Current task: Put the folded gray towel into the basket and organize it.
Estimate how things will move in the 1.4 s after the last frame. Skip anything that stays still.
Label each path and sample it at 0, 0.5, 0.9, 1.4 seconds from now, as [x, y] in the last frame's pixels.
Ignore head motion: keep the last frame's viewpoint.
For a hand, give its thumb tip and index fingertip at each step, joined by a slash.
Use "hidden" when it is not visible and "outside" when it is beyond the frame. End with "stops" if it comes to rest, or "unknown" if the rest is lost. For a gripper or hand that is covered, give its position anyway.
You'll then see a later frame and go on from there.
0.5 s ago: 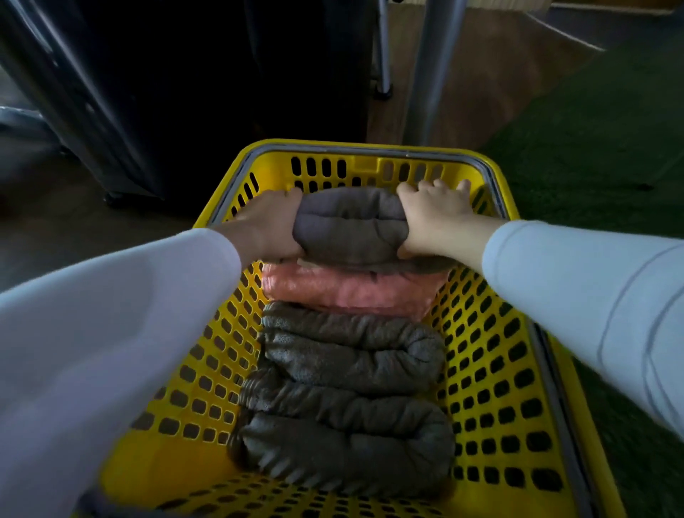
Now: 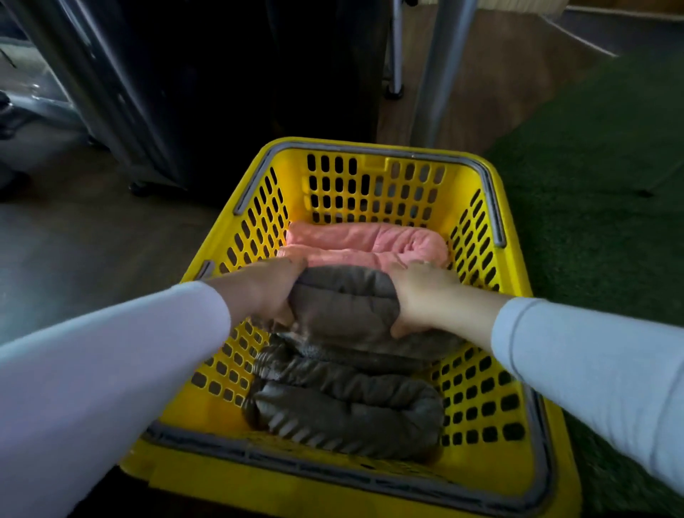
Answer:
folded gray towel: [346, 307] [343, 323] [345, 326] [351, 324]
left hand: [289, 326]/[308, 284] [288, 342]/[303, 286] [289, 366]/[305, 297] [307, 354]/[320, 285]
right hand: [387, 338]/[388, 266] [395, 360]/[382, 296] [421, 362]/[382, 293] [408, 359]/[386, 285]

